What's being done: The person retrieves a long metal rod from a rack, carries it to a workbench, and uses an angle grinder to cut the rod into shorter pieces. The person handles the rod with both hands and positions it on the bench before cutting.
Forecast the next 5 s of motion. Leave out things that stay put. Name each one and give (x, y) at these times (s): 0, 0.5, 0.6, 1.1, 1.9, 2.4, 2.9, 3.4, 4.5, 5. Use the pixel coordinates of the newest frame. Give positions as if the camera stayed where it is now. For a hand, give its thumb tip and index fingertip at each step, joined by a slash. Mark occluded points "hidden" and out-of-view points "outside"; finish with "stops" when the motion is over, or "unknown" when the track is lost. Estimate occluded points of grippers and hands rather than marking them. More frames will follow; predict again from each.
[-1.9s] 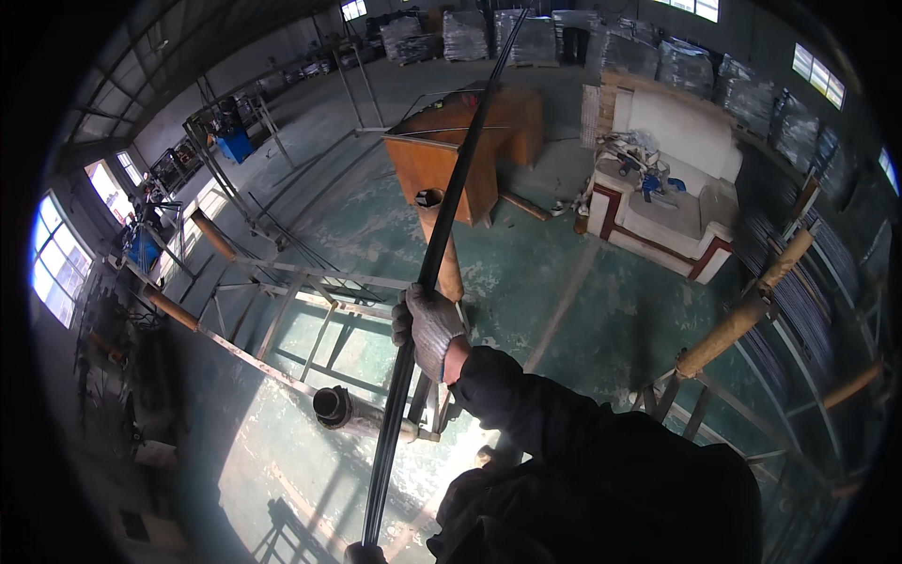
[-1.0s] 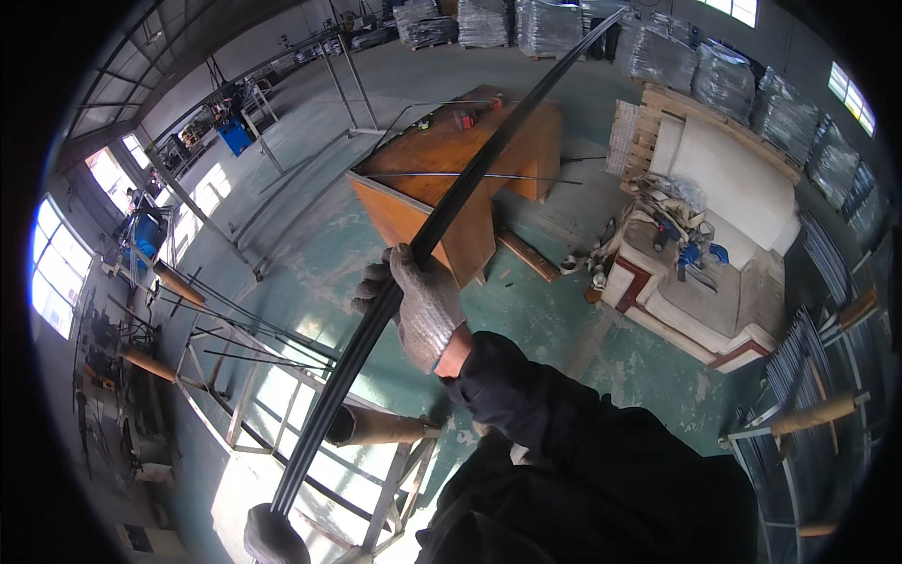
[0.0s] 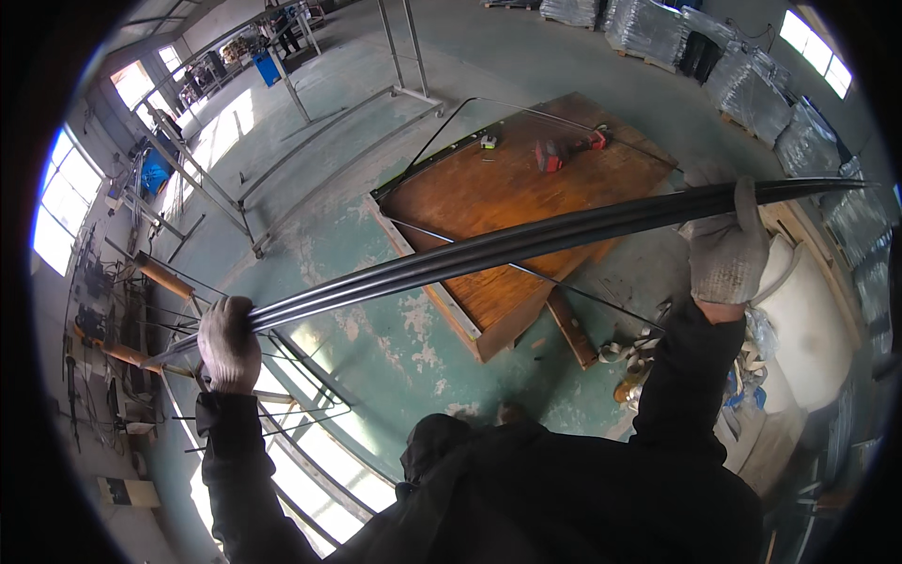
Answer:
bundle of long dark metal rods: (479, 252) (380, 216) (383, 209) (389, 140) (383, 110) (401, 95) (458, 85) (501, 94) (546, 101) (561, 122)
left hand: (240, 323)/(245, 312) (295, 217)/(297, 212) (294, 202)/(295, 194) (319, 130)/(322, 122) (367, 108)/(371, 105) (401, 86)/(405, 84) (455, 64)/(459, 63) (498, 52)/(500, 52) (564, 67)/(568, 69) (574, 73)/(579, 75)
right hand: (750, 186)/(722, 165) (677, 195)/(672, 187) (687, 204)/(694, 195) (648, 181)/(664, 174) (450, 104)/(467, 107) (411, 106)/(427, 110) (470, 97)/(474, 98) (499, 75)/(503, 76) (546, 95)/(547, 96) (453, 124)/(445, 126)

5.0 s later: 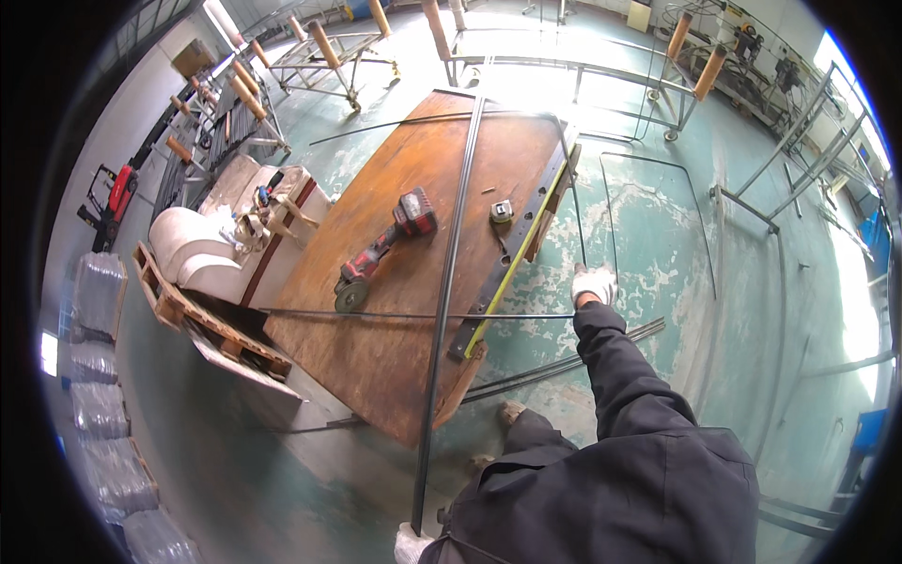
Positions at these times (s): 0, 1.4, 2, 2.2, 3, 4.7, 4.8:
bundle of long dark metal rods: (430, 395) (372, 377) (368, 377) (372, 376) (385, 402) (329, 499) (327, 500)
U-shaped bent metal rod: (578, 211) (735, 479) (708, 527) (727, 525) (610, 474) stops
left hand: (424, 528)/(415, 532) (364, 432)/(360, 433) (364, 419)/(361, 420) (369, 418)/(366, 419) (381, 445)/(377, 444) outside outside
right hand: (578, 264)/(590, 266) (698, 536)/(688, 540) outside outside (681, 466)/(688, 464) (311, 487)/(314, 490) (311, 485)/(313, 487)

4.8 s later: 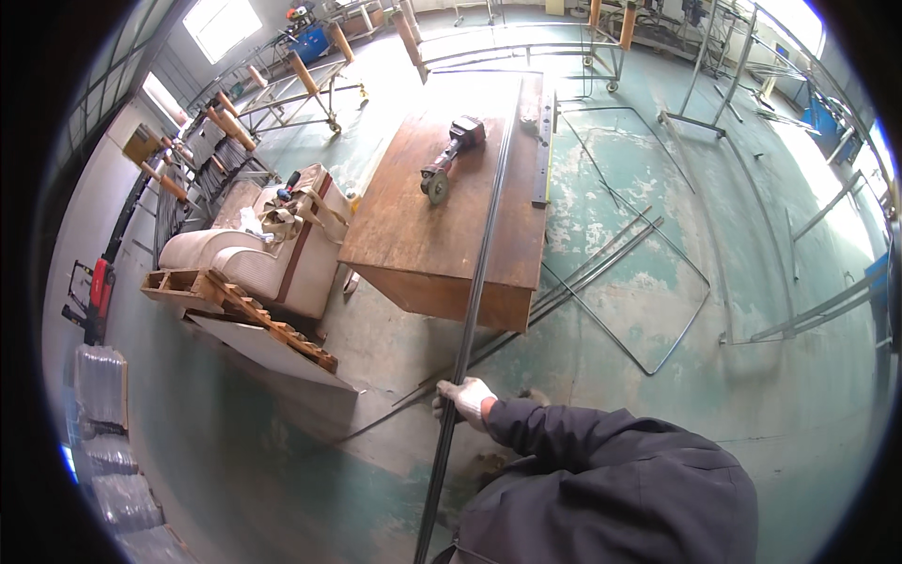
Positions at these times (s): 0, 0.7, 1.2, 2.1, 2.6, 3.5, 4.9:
bundle of long dark metal rods: (447, 426) (456, 457) (443, 456) (458, 465) (450, 478) (420, 509) (426, 515)
left hand: outside (435, 560)/(429, 553) (426, 545)/(424, 545) (441, 537)/(438, 536) outside (398, 551)/(394, 548) outside
right hand: (438, 381)/(438, 391) (443, 440)/(443, 450) (431, 432)/(433, 443) (445, 436)/(449, 451) (441, 434)/(442, 450) (433, 429)/(433, 435) (439, 460)/(442, 455)

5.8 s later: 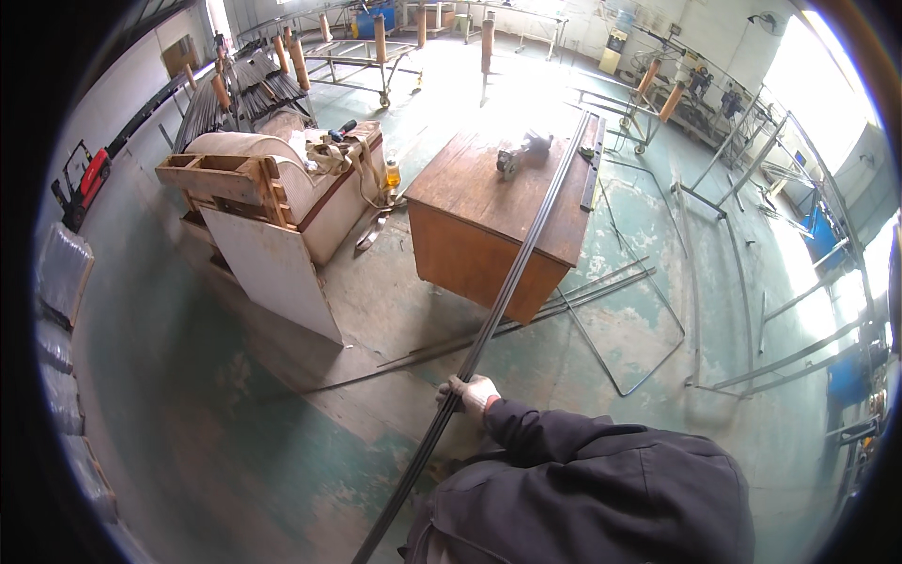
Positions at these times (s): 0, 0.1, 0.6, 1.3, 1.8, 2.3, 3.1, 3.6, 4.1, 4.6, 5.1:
bundle of long dark metal rods: (440, 420) (439, 416) (455, 396) (473, 376) (478, 376) (467, 378) (511, 341) (481, 337) (384, 331) (492, 334) (512, 321)
left hand: outside outside outside outside/(330, 563) (333, 555)/(326, 554) outside (166, 412)/(164, 407) (138, 291)/(137, 287) (229, 178)/(232, 186) (419, 190)/(423, 195) (459, 192)/(462, 195)
right hand: (450, 377)/(450, 383) (452, 368)/(453, 374) (476, 331)/(473, 338) (495, 312)/(487, 318) (505, 305)/(494, 312) (513, 293)/(503, 299) (590, 312)/(578, 310) (570, 334)/(557, 327) (595, 446)/(586, 448) (614, 509)/(613, 511) (609, 504)/(611, 504)

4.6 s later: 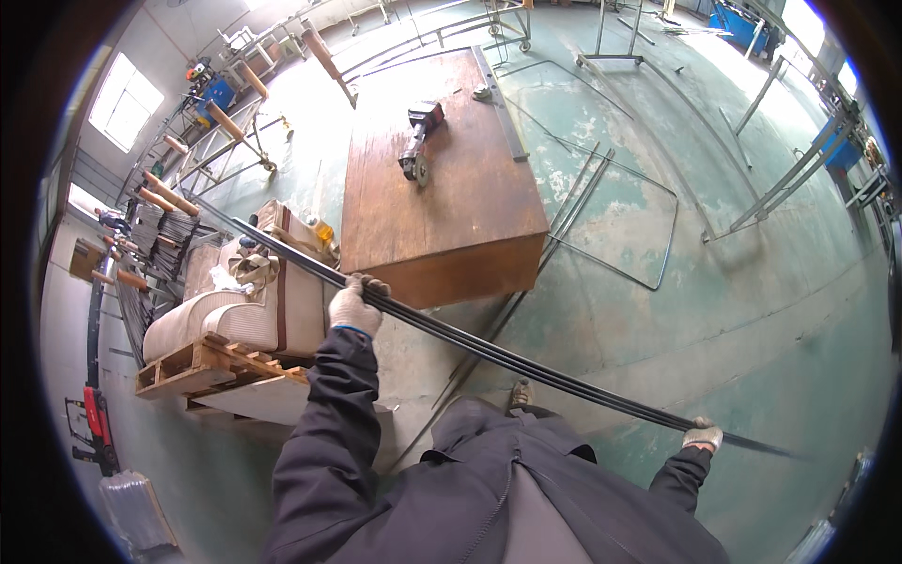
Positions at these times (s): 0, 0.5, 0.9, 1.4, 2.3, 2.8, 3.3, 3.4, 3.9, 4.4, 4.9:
bundle of long dark metal rods: (514, 362) (523, 326) (500, 299) (438, 274) (374, 228) (378, 209) (382, 204) (380, 200) (365, 162) (369, 141) (352, 131)
left hand: (351, 274)/(357, 276) (388, 234)/(393, 236) (377, 215)/(384, 217) (351, 203)/(352, 204) (321, 168)/(323, 170) (336, 153)/(336, 154) (342, 143)/(344, 145) (343, 141)/(344, 143) (354, 135)/(355, 138) (363, 118)/(364, 121) (350, 115)/(352, 118)
right hand: (708, 423)/(709, 425) (701, 418)/(704, 418) (684, 402)/(687, 400) (637, 396)/(638, 390) (530, 349)/(528, 345) (505, 327)/(500, 321) (503, 327)/(504, 320) (499, 321)/(499, 321) (383, 194)/(392, 185) (387, 178)/(396, 171) (371, 167)/(380, 158)

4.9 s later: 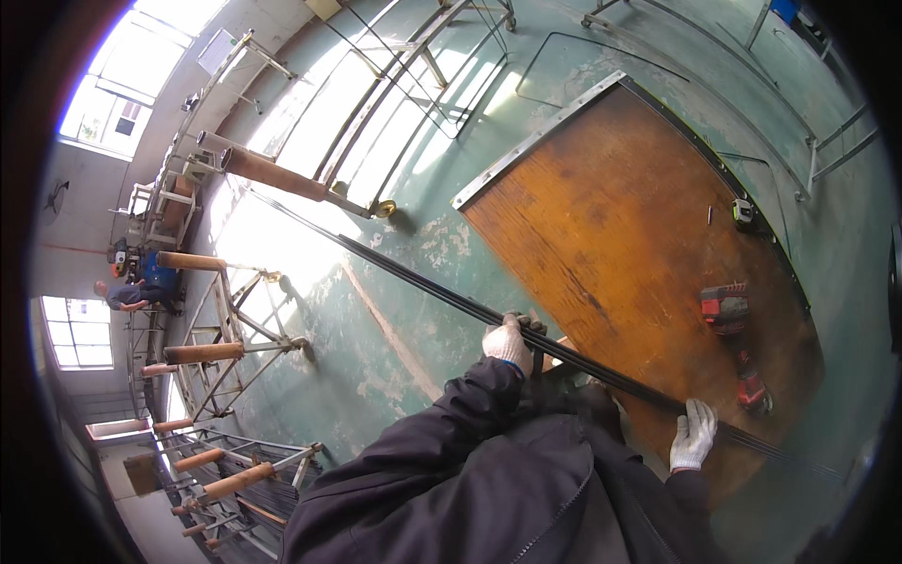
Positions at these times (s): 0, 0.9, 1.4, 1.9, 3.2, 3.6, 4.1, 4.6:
bundle of long dark metal rods: (564, 354) (593, 336) (615, 303) (596, 307) (640, 335) (646, 339) (612, 313) (636, 333)
left hand: (507, 311)/(517, 314) (550, 293)/(546, 291) (571, 249)/(569, 253) (563, 270)/(563, 274) (583, 274)/(579, 267) (595, 286)/(595, 282) (590, 297)/(591, 292) (597, 300)/(593, 294)
right hand: (684, 418)/(691, 401) (721, 419)/(730, 400) (716, 403)/(726, 385) (700, 400)/(710, 385) (692, 396)/(709, 381) (697, 391)/(709, 381) (700, 386)/(706, 379) (683, 381)/(692, 372)

